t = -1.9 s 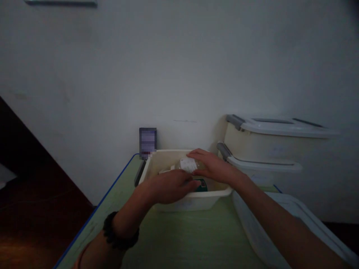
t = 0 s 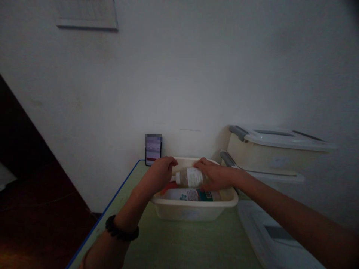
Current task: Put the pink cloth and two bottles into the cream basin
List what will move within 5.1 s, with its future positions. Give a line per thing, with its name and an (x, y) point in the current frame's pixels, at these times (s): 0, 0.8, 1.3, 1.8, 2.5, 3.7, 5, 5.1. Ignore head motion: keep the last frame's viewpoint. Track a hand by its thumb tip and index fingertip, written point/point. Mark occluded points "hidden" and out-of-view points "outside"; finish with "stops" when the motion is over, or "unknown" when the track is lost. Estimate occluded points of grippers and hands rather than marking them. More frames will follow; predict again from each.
clear pump bottle: (191, 177) (191, 177) (194, 178) (205, 165) (181, 178) (182, 181) stops
left hand: (171, 165)/(177, 166) (172, 168)/(172, 175) (170, 167)/(172, 173) (169, 165)/(172, 164) (166, 168)/(170, 170) (172, 185)/(182, 172) (168, 184)/(182, 173) (166, 188)/(182, 172)
right hand: (203, 189)/(193, 169) (198, 181)/(196, 173) (207, 192)/(201, 168) (196, 171)/(189, 151) (186, 185)/(181, 173) (210, 203)/(194, 192) (210, 211)/(204, 200) (206, 210)/(200, 198)

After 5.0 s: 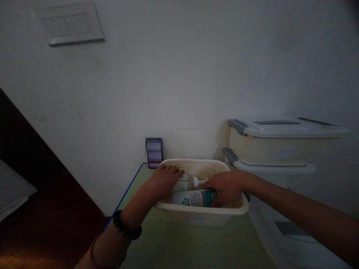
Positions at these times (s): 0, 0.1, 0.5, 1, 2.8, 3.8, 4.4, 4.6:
white lid with grey handle: (292, 229) (292, 229) (292, 229) (292, 229) (292, 229) (307, 232) (342, 249) (330, 222)
left hand: (169, 186)/(184, 173) (168, 190)/(183, 173) (171, 184)/(181, 176) (172, 186)/(183, 170) (168, 162)/(171, 159) (171, 162)/(170, 162) (170, 162)/(170, 163) (168, 158)/(168, 157)
right hand: (213, 211)/(207, 199) (209, 210)/(203, 197) (206, 210)/(200, 194) (199, 187)/(198, 179) unknown

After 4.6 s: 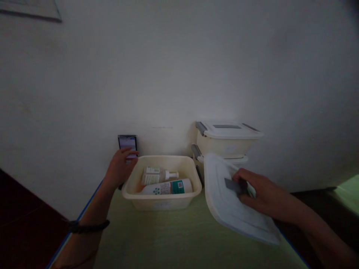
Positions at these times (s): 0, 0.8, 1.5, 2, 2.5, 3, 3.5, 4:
white lid with grey handle: (238, 193) (163, 149) (163, 166) (166, 169) (165, 172) (165, 175) (164, 181) (165, 181)
left hand: (141, 157)/(141, 156) (130, 147)/(135, 143) (136, 162)/(135, 173) (135, 163)/(133, 175) (136, 161)/(138, 158) (146, 163)/(140, 160) (151, 162)/(149, 163) (153, 165)/(150, 163)
right hand: (244, 195)/(238, 190) (194, 145)/(199, 131) (188, 153)/(189, 143) (190, 152)/(190, 146) (188, 161)/(188, 151) (198, 168)/(194, 161) (200, 170)/(195, 165) (197, 168)/(193, 169)

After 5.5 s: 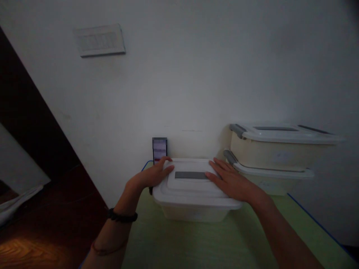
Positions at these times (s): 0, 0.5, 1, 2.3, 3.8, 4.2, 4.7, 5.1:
white lid with grey handle: (195, 177) (195, 179) (197, 185) (194, 181) (194, 181) (194, 181) stops
left hand: (173, 166)/(172, 161) (170, 158)/(172, 165) unknown
right hand: (206, 175)/(209, 164) (213, 172)/(214, 166) (218, 166)/(217, 173) (200, 187)/(198, 172) stops

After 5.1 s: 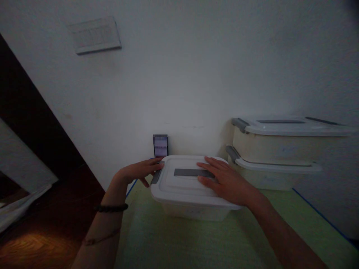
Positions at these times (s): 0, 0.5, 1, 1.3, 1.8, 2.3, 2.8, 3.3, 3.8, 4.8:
left hand: (165, 165)/(169, 161) (182, 165)/(179, 158) (183, 164)/(178, 157) (186, 166)/(181, 157) (213, 209)/(226, 181) (213, 208)/(225, 180) (214, 208)/(226, 181) (213, 207)/(225, 181) (214, 208)/(225, 181) (222, 207)/(224, 178)
right hand: (199, 180)/(199, 165) (237, 178)/(225, 172) (241, 173)/(231, 175) (237, 177)/(233, 181) (237, 180)/(233, 187) (236, 175)/(226, 182) (238, 175)/(229, 186) (236, 178)/(228, 181) (236, 180)/(229, 185) (236, 178)/(228, 185)

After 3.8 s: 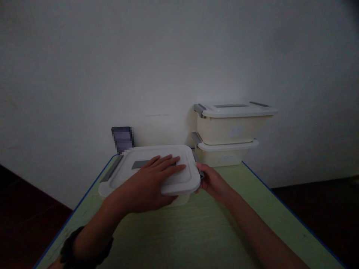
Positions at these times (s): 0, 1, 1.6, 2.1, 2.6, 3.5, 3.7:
left hand: (172, 196)/(184, 167) (176, 193)/(181, 165) (178, 200)/(179, 164) (178, 198)/(179, 165) stops
right hand: (194, 164)/(189, 170) (196, 162)/(188, 171) (194, 160)/(186, 169) (194, 163)/(192, 169) (196, 164)/(199, 174) unknown

